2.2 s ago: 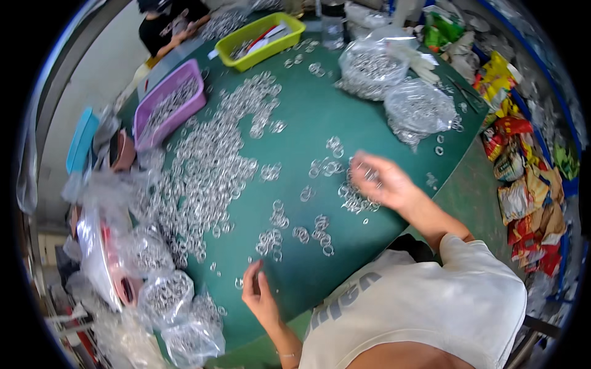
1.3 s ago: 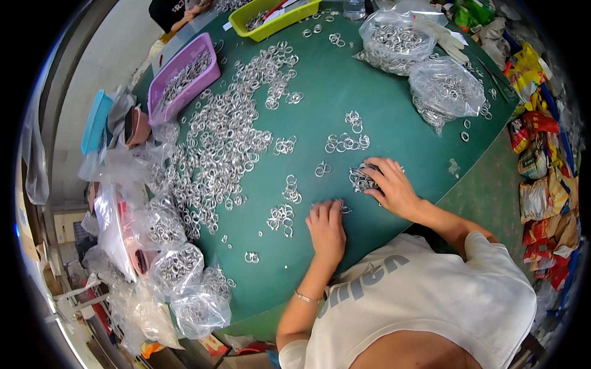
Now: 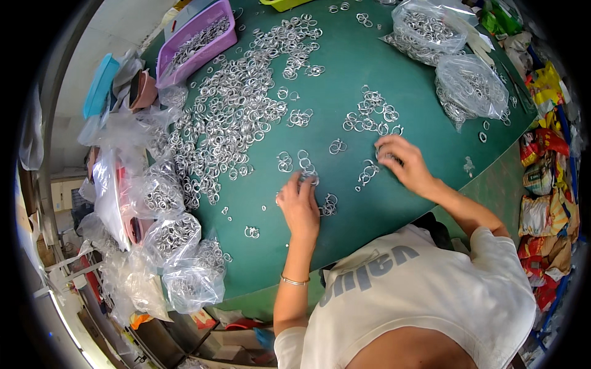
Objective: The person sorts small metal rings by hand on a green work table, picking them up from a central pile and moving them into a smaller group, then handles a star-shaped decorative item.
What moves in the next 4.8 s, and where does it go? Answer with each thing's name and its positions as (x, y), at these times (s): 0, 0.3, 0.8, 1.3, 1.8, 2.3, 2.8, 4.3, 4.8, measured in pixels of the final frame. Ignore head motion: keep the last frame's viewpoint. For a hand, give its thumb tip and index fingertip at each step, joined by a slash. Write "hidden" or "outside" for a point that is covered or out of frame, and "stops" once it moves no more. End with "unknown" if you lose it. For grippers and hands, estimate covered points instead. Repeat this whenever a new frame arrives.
cluster of tangled silver rings: (284, 202) (283, 207) (255, 203) (269, 212) (274, 215) (267, 216) (265, 221) (280, 206) (280, 196)
small clump of silver rings: (310, 176) (314, 181) (314, 181) (285, 176) (296, 187) (302, 175) stops
left hand: (311, 187)/(312, 178) (269, 189)/(273, 183) (250, 203)/(241, 192) (255, 217)/(255, 204) (259, 220)/(255, 207) (303, 209)/(295, 201) (273, 223)/(286, 222) (272, 219)/(273, 212) (270, 223)/(268, 217)
right hand: (382, 163)/(382, 155) (344, 103)/(347, 97) (308, 101)/(305, 97) (297, 186)/(288, 177) (296, 177)/(295, 182) (301, 195)/(304, 198) (289, 218)/(277, 203) (298, 214)/(290, 205) (299, 199)/(300, 204)

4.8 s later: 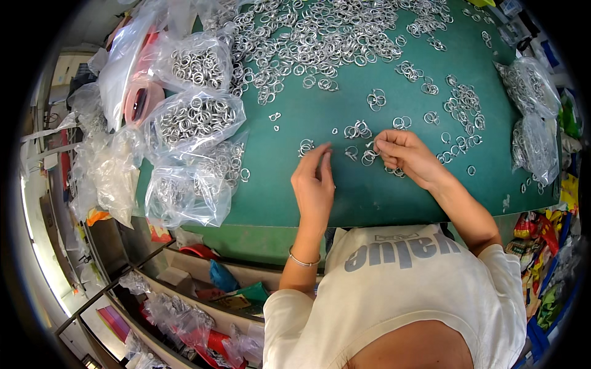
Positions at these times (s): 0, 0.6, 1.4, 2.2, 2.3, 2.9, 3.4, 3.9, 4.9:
handful of silver rings: hidden (339, 183) (354, 181) (351, 187) (343, 185) (345, 179) (349, 179) (341, 191) (344, 182)
linked silver rings: (352, 152) (352, 152) (352, 152) (352, 152) (352, 152) (352, 152) (352, 152) (360, 144) (371, 160)
left hand: (326, 154)/(327, 147) (334, 161)/(350, 167) (376, 170)/(370, 166) (369, 174)/(374, 174) (362, 173)/(368, 170) (327, 153)/(355, 150) (328, 153)/(361, 147) (339, 165)/(350, 160) (364, 167)/(363, 160)
right hand: (379, 144)/(375, 150) (373, 159)/(376, 150) (378, 155)/(374, 161) (383, 158)/(384, 162) (384, 152)/(382, 162) (381, 154)/(375, 160) (384, 154)/(380, 141) (367, 151)/(367, 143) (381, 153)/(377, 162)

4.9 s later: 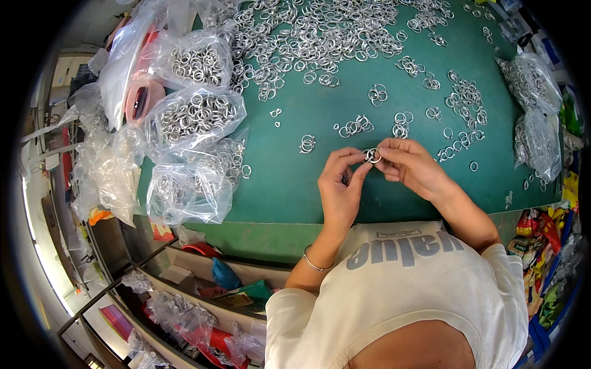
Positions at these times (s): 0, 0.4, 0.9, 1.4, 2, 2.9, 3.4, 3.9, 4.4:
handful of silver rings: (345, 178) (348, 183) (346, 186) hidden hidden (353, 193) (344, 195) (347, 191) (349, 188)
linked silver rings: (372, 155) (377, 162) (376, 177) (377, 165) (380, 175) (376, 171) (372, 174) (360, 170) (353, 156)
left hand: (366, 162)/(364, 156) (366, 166)/(367, 159) (369, 176)/(374, 173) (368, 173)/(369, 164) (366, 175)/(368, 165) (381, 185)/(375, 167) (358, 176)/(367, 180) (351, 166)/(361, 180) (349, 163)/(361, 155)
right hand: (383, 148)/(379, 157) (381, 161)/(382, 165) (382, 170)/(386, 169) (384, 157)/(383, 166) (388, 172)/(381, 166) (380, 160)/(384, 168) (376, 175)/(383, 177) (382, 177)/(387, 176) (384, 151)/(382, 162)

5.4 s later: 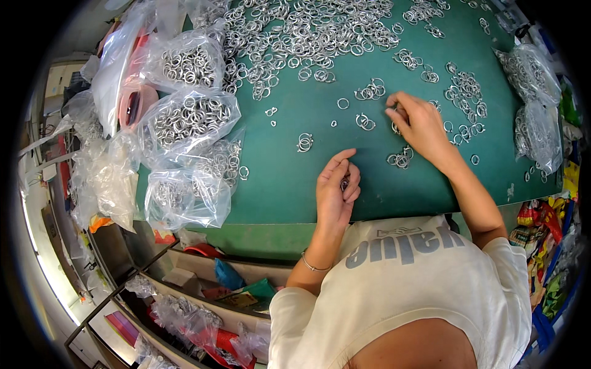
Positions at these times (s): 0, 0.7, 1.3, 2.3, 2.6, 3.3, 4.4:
linked silver rings: (365, 122) (372, 149) (364, 153) (365, 154) (365, 154) (364, 155) (366, 161)
left hand: (345, 162)/(354, 151) (366, 157)/(362, 145) (356, 152)/(362, 145) (352, 152)/(363, 152) (354, 158)/(362, 156) (347, 154)/(360, 156) (357, 165)/(355, 157)
right hand: (389, 112)/(395, 107) (378, 142)/(378, 149) (373, 155)/(373, 148) (375, 150)/(378, 152) (371, 157)/(376, 155) (375, 151)/(376, 151) (373, 154)/(369, 158)

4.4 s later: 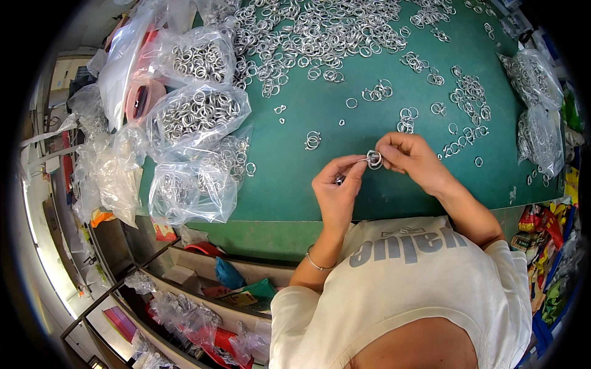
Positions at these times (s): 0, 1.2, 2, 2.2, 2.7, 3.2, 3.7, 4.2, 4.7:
linked silver rings: (373, 160) (370, 161) (363, 151) (365, 154) (372, 161) (371, 157) (373, 159) (371, 165) (375, 169)
right hand: (380, 153)/(376, 157) (377, 153)/(374, 157) (376, 159)/(376, 155) (378, 156)/(378, 154) (380, 153)/(380, 151) (378, 153)/(376, 151) (377, 158)/(376, 154) (374, 163)/(374, 163) (379, 165)/(383, 163)

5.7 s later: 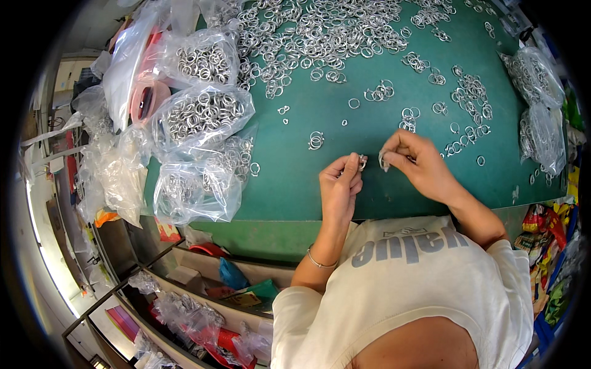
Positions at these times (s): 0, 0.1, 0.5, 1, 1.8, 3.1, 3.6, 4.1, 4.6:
handful of silver rings: (348, 183) (348, 183) (348, 183) (348, 177) hidden hidden (356, 178) (354, 174) (352, 170)
linked silver rings: (363, 162) (361, 157) (353, 158) (359, 160) (383, 159) (374, 152) (377, 157) (383, 163) (387, 166)
left hand: (353, 154)/(364, 160) (352, 151)/(364, 153) (343, 153)/(358, 153) (363, 159)/(364, 144) (375, 167)/(376, 159) (361, 154)/(371, 156) (378, 165)/(374, 159) (374, 161)/(375, 157) (378, 159)/(378, 165)
right hand: (385, 156)/(385, 155) (384, 150)/(383, 151) (387, 141)/(385, 138) (384, 146)/(379, 148) (385, 152)/(384, 162) (383, 158)/(381, 161) (383, 155)/(381, 158) (386, 157)/(388, 164) (389, 164)/(395, 163)

